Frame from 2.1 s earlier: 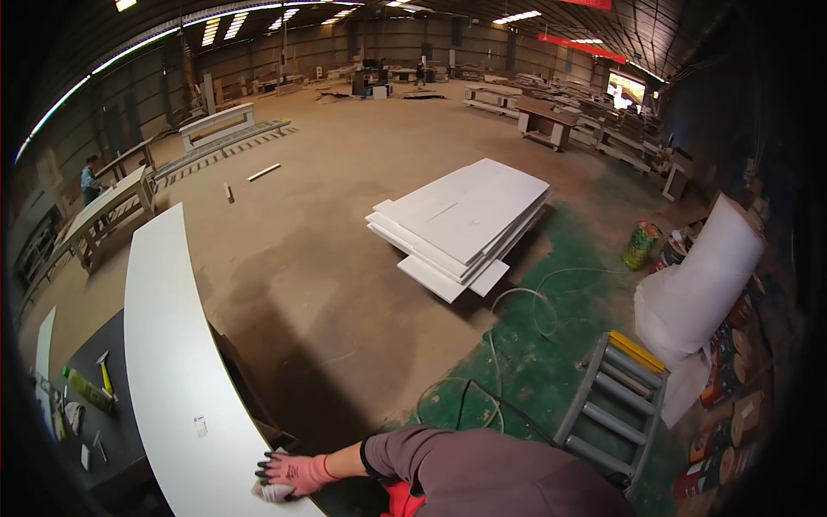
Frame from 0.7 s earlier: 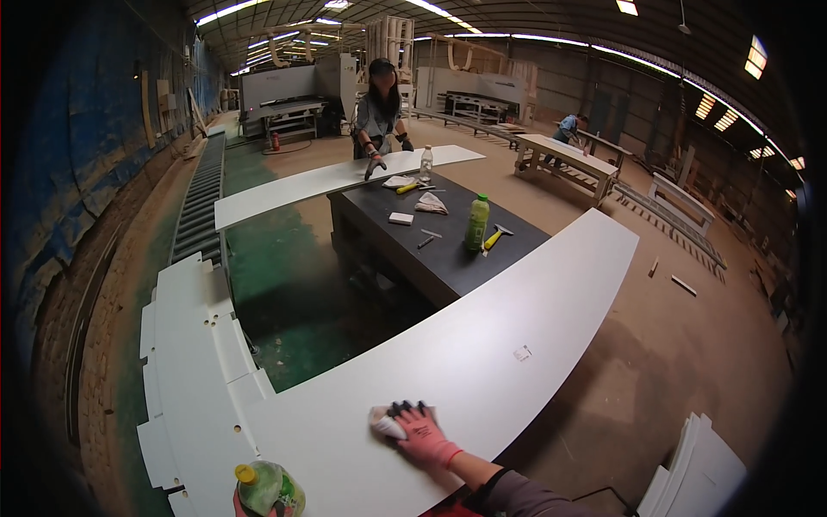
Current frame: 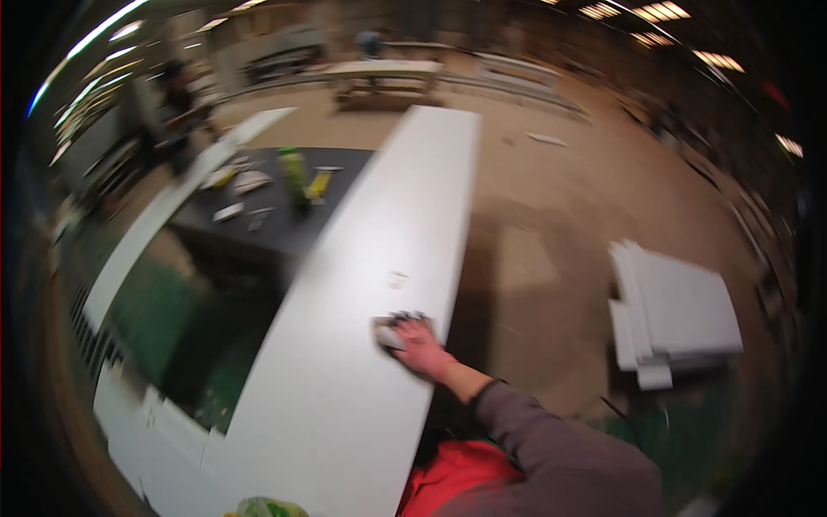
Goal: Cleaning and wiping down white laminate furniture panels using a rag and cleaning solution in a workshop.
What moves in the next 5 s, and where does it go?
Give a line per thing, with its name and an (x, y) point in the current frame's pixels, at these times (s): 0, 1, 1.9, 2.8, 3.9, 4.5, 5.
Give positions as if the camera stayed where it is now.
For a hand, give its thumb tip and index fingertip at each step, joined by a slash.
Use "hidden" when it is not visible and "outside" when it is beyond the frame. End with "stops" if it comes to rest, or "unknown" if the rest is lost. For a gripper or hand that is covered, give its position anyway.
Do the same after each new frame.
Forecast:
white cleaning rag: (389, 335) (353, 411) (441, 205) (470, 198) (614, 284) (643, 285) (659, 276)
green bottle with yellow cap: (269, 508) (270, 490) (261, 231) hidden hidden hidden (283, 211)
small white laminate panel: (652, 275) (652, 275) (652, 275) (652, 275) (651, 281) (663, 244) (652, 214)
left hand: outside (278, 509)/(243, 493) (256, 234)/(242, 232) (447, 167)/(442, 162) (624, 279)/(620, 285) (643, 243)/(642, 248) (637, 228)/(635, 230)
right hand: (392, 348)/(393, 325) (366, 428)/(356, 405) (443, 215)/(444, 201) (471, 206)/(469, 207) (630, 297)/(621, 299) (652, 281)/(645, 284) (640, 251)/(630, 253)

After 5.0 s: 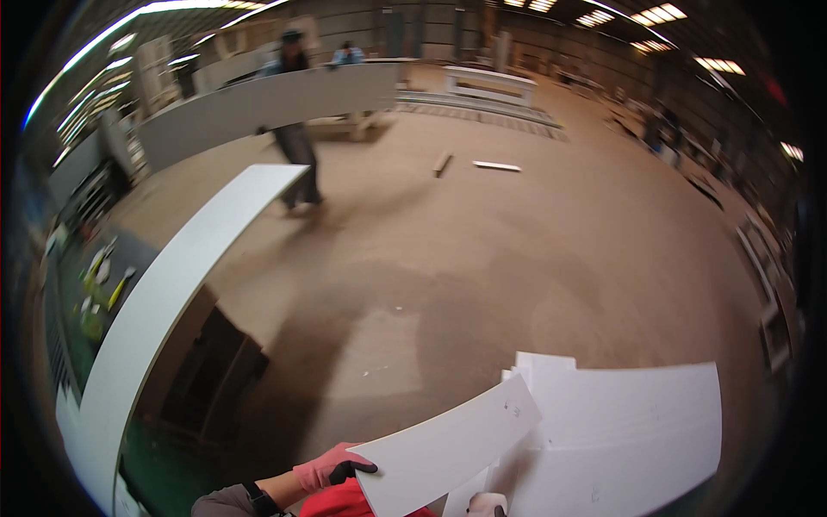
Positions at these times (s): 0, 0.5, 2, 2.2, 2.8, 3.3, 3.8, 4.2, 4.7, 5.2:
white cleaning rag: (486, 505) (360, 495) (133, 381) (132, 376) (123, 367) (120, 359) (135, 360) (163, 373) (133, 357) (120, 364)
small white laminate panel: (446, 446) (182, 461) (49, 327) (62, 312) (81, 302) (89, 294) (102, 284) (105, 282) (109, 286) (112, 276)
left hand: (376, 464)/(388, 457) (221, 507)/(232, 496) (52, 383)/(53, 382) (57, 348)/(60, 349) (72, 324)/(75, 325) (83, 310)/(88, 307) (93, 300)/(96, 294) (94, 296)/(99, 290) (99, 308)/(100, 317) (88, 318)/(87, 313)
right hand: (469, 452)/(459, 443) (324, 471)/(319, 461) (129, 362)/(136, 379) (131, 358)/(134, 373) (122, 349)/(128, 365) (119, 367)/(119, 367) (129, 353)/(136, 372) (157, 373)/(161, 394) (130, 363)/(134, 369) (118, 346)/(126, 356)

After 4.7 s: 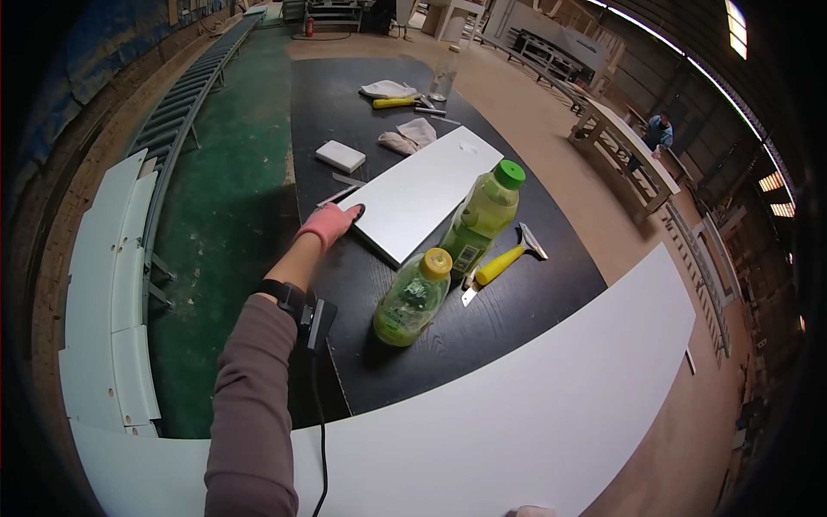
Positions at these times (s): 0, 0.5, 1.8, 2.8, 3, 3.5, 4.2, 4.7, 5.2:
white cleaning rag: (534, 512) outside (469, 377) (612, 315) (665, 374) (535, 513) (425, 435) (599, 406) outside
small white laminate panel: (419, 191) (435, 179) stops
left hand: (356, 207)/(333, 211) (324, 221)/(323, 200) (265, 385)/(256, 361) (280, 393)/(268, 385) (277, 371)/(268, 366) (273, 339)/(268, 318) (236, 369)/(231, 346) outside/(165, 501) outside
right hand: outside outside/(531, 516) (471, 408)/(484, 370) (609, 326)/(620, 315) (657, 381)/(667, 377) outside/(546, 494) (418, 448)/(426, 418) (589, 421)/(605, 404) outside

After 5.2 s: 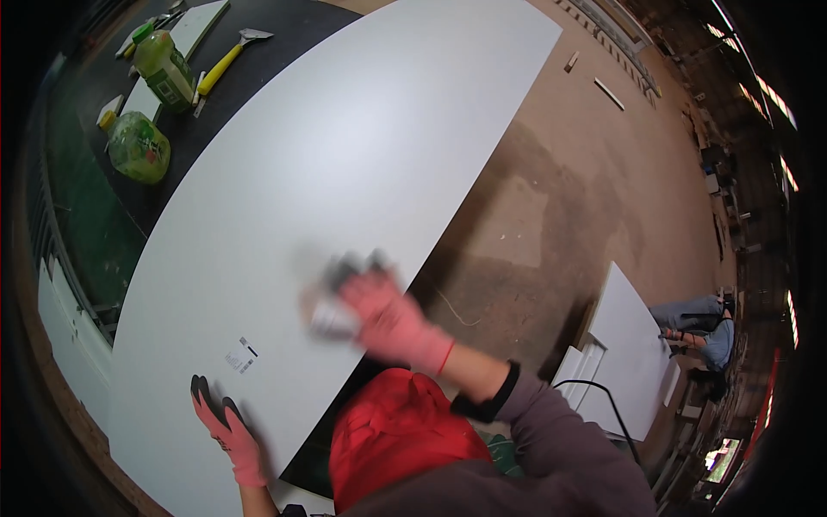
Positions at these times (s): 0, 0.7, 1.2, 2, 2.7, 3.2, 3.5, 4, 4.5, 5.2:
white cleaning rag: (328, 314) (433, 139) (263, 458) (284, 394) (368, 245) outside (258, 385) (223, 418) (287, 349) outside
left hand: (223, 406)/(198, 381) (237, 448)/(209, 435) (217, 470)/(192, 465) outside outside/(210, 516) outside outside/(197, 506) outside/(201, 514) outside/(201, 515) outside
right hand: (344, 321)/(336, 281) (436, 157)/(448, 129) (276, 487)/(253, 475) (298, 406)/(289, 373) (366, 270)/(389, 239) outside (261, 407)/(264, 386) (232, 440)/(228, 409) (289, 367)/(299, 334) outside

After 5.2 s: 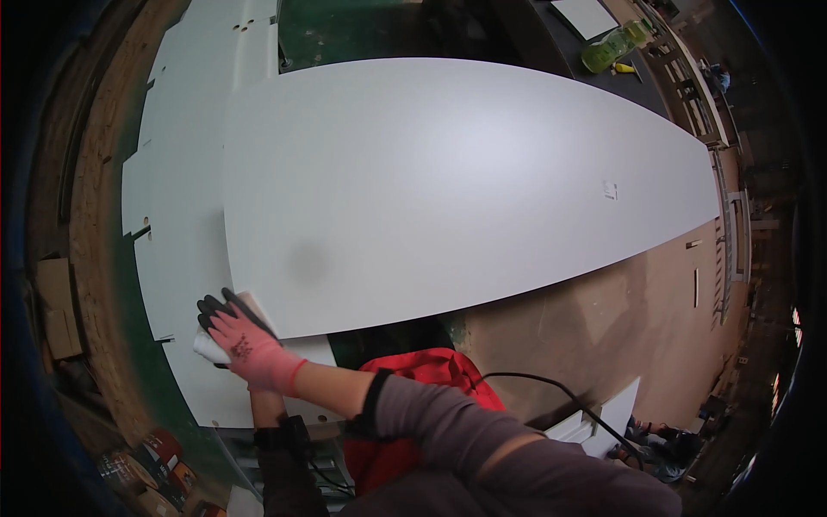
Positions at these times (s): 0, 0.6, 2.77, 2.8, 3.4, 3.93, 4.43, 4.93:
white cleaning rag: (226, 333) (273, 321) (319, 194) (342, 179) (640, 148) (580, 139) (673, 212) (656, 138)
green bottle with yellow cap: (602, 54) (602, 54) (602, 54) (602, 54) (602, 54) (602, 54) (604, 47) (630, 84)
left hand: (224, 332)/(228, 306) (215, 313)/(248, 284) (221, 303)/(240, 277) (205, 304)/(226, 279) outside (613, 47)/(573, 8) (611, 56)/(591, 26) (622, 88)/(635, 74)
right hand: (234, 367)/(215, 336) (289, 358)/(278, 313) (328, 230)/(326, 189) (349, 205)/(353, 165) (633, 150)/(646, 150) (583, 146)/(591, 127) (669, 212)/(672, 216) (672, 141)/(655, 123)

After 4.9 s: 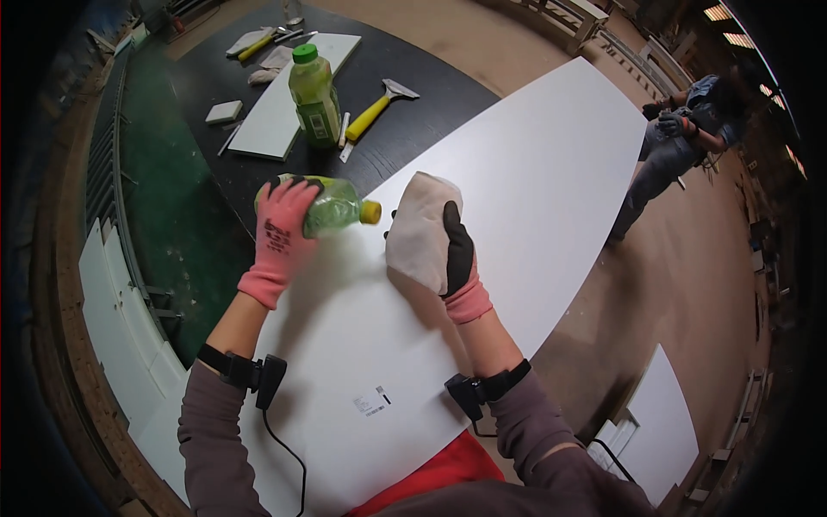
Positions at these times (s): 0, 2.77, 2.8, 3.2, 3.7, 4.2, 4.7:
white cleaning rag: (421, 233) (502, 202) (491, 211) (235, 424) (251, 396) (315, 340) (351, 316)
green bottle with yellow cap: (320, 206) (285, 176) stops
left hand: (316, 225)/(313, 185) (181, 351)/(183, 353) (182, 350)/(183, 351) (147, 397)/(151, 384) (176, 492)/(174, 485) (194, 496)/(187, 488) (186, 495)/(184, 483)
right hand: (454, 206)/(410, 203) (493, 215)/(514, 199) (483, 229)/(505, 210) (239, 441)/(232, 417) (254, 416)/(253, 386) (301, 364)/(325, 337) (329, 337)/(357, 314)

